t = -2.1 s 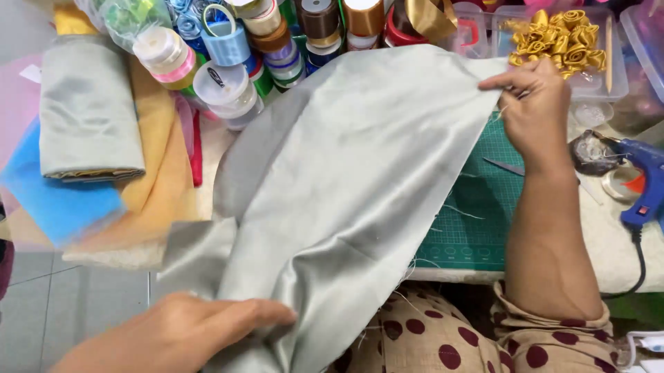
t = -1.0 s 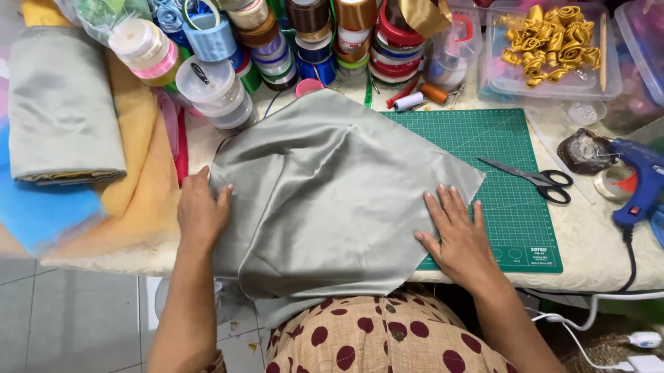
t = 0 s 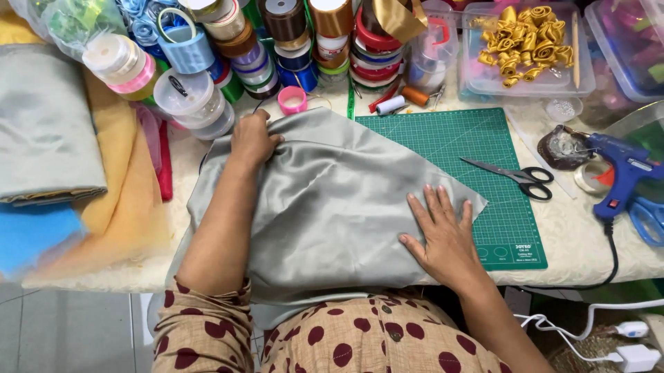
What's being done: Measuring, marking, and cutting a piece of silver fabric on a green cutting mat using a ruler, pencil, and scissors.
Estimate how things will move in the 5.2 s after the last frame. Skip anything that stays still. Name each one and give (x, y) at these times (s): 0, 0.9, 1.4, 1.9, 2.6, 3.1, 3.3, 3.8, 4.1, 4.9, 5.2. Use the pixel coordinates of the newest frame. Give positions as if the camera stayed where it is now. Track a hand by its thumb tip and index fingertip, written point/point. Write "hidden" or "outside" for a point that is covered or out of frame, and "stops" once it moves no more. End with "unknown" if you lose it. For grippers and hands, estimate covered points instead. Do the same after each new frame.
silver satin fabric piece: (322, 207) (327, 199) (307, 205) (307, 206) (284, 203) (307, 198) (304, 196) (292, 186) stops
clear ruler: hidden hidden hidden hidden hidden hidden hidden hidden hidden (436, 181) (417, 200)
left hand: (278, 140)/(268, 124) (258, 159)/(245, 129) unknown
right hand: (400, 236)/(410, 198) (409, 234)/(425, 189) (405, 235)/(422, 190) (405, 234)/(421, 190) (405, 235)/(423, 195) (400, 237)/(422, 194) (402, 232)/(422, 194) (484, 37)/outside (483, 10)/(483, 5) (455, 257)/(458, 262) (420, 297)/(416, 285)

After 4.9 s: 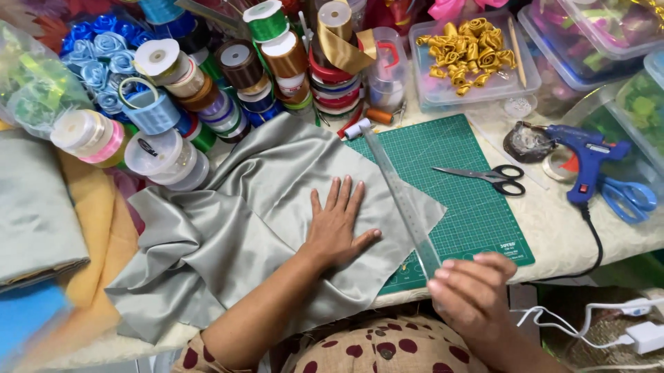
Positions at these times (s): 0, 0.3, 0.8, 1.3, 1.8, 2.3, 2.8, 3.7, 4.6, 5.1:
silver satin fabric piece: (265, 228) (265, 228) (265, 228) (265, 228) (265, 228) (271, 226) (278, 232) (271, 222) stops
clear ruler: (402, 202) (394, 219) (382, 220) (388, 224) (388, 224) (388, 224) (388, 224) (388, 224) (390, 223) (390, 218)
wooden pencil: (517, 52) (517, 52) (517, 52) (517, 52) (517, 52) (517, 52) (517, 52) (517, 52) (517, 47) (498, 145)
left hand: (382, 231)/(363, 182) (366, 231)/(349, 183) (385, 236)/(372, 182) (397, 243)/(385, 186) (375, 244)/(359, 177) (360, 234)/(342, 184) (253, 141)/(246, 136) (375, 234)/(361, 185) (400, 242)/(386, 179) (401, 239)/(383, 179)
right hand: (434, 273)/(435, 279) (414, 316)/(407, 304) (419, 314)/(410, 295) outside (426, 259)/(412, 225) (429, 228)/(426, 208) (424, 224)/(421, 209) (447, 198)/(442, 182) (533, 75)/(531, 82) unknown

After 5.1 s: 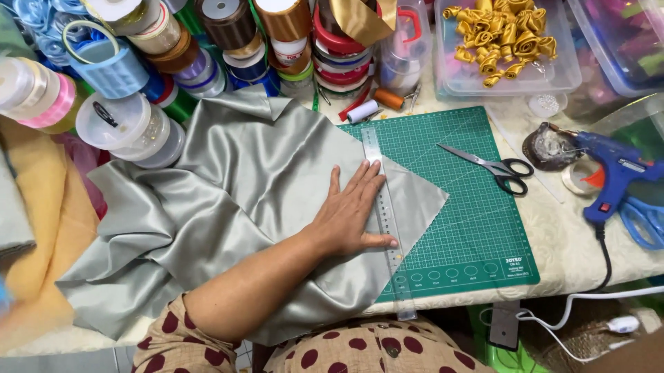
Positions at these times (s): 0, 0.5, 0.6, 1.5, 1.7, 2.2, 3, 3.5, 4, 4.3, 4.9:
wooden pencil: (521, 153) (475, 306) (463, 302) (453, 299) (452, 303) (489, 326) (480, 330) (482, 330) (483, 330) (484, 330) (468, 207)

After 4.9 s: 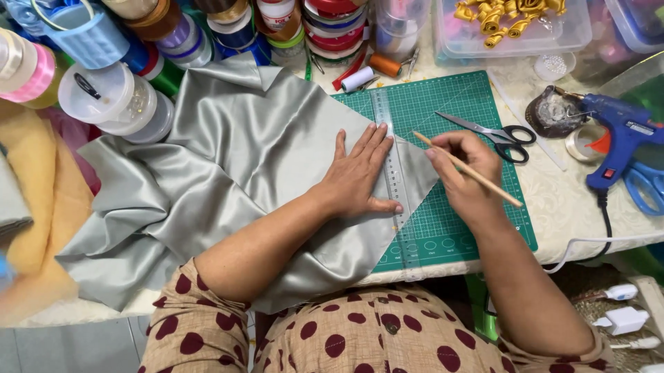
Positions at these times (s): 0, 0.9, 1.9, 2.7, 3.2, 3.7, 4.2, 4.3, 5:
clear ruler: (396, 183) (396, 183) (396, 183) (396, 183) (396, 183) (395, 184) (384, 185) (378, 185) (366, 191)
wooden pencil: (467, 169) (429, 167) (467, 220) (431, 164) (439, 200) (442, 228) (424, 201) (423, 201) (584, 125)
left hand: (406, 210)/(390, 140) (406, 210)/(390, 141) (407, 210)/(390, 140) (406, 209)/(390, 140) (407, 210)/(389, 141) (404, 211)/(390, 137) (395, 206)/(376, 138) (389, 206)/(370, 138) (371, 212)/(360, 141)
right hand: (427, 149)/(432, 143) (409, 152)/(405, 146) (435, 202)/(431, 195) (408, 153)/(405, 141) (415, 188)/(412, 177) (427, 218)/(420, 202) (408, 200)/(409, 177) (407, 201)/(408, 177) (584, 107)/(581, 87)

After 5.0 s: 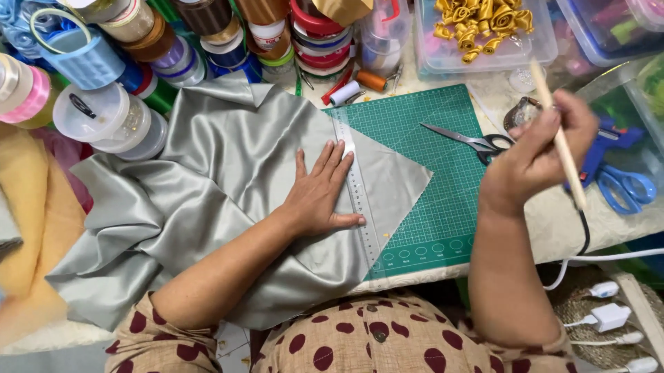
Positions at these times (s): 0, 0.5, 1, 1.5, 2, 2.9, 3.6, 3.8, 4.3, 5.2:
wooden pencil: (557, 133) (617, 58) (406, 212) (533, 130) (622, 48) (594, 59) (586, 65) (545, 80) (565, 81) (589, 69)
right hand: (555, 116)/(552, 98) (587, 55)/(623, 25) (382, 226)/(383, 204) (517, 138)/(524, 141) (573, 71)/(613, 41) (545, 86)/(588, 57) (531, 92)/(573, 63) (516, 94)/(533, 85) (527, 99)/(546, 85) (533, 103)/(572, 65)

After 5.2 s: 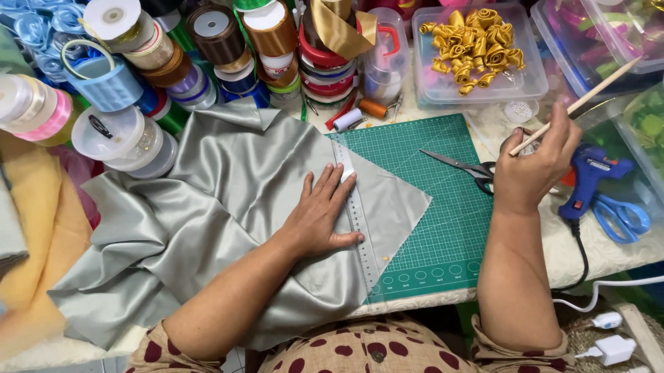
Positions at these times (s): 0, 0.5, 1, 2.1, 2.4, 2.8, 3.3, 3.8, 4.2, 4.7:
clear ruler: (358, 222) (358, 222) (358, 222) (358, 222) (358, 222) (358, 222) (358, 222) (359, 221) (364, 220) (377, 214)
wooden pencil: (574, 107) (583, 126) (574, 136) (535, 144) (527, 146) (536, 150) (446, 171) (443, 174) (448, 169) (464, 169)
left hand: (362, 238)/(354, 177) (362, 238)/(354, 177) (362, 238)/(353, 177) (363, 238)/(354, 176) (363, 238)/(354, 176) (362, 238)/(348, 174) (366, 239)/(348, 176) (367, 238)/(349, 176) (372, 237)/(354, 175) (383, 230)/(366, 167)
right hand: (524, 135)/(558, 103) (496, 141)/(585, 117) (541, 152)/(567, 130) (540, 154)/(528, 135) (535, 154)/(521, 137) (515, 155)/(521, 153) (415, 198)/(423, 175) (418, 196)/(419, 183) (423, 194)/(423, 179) (437, 189)/(441, 176)

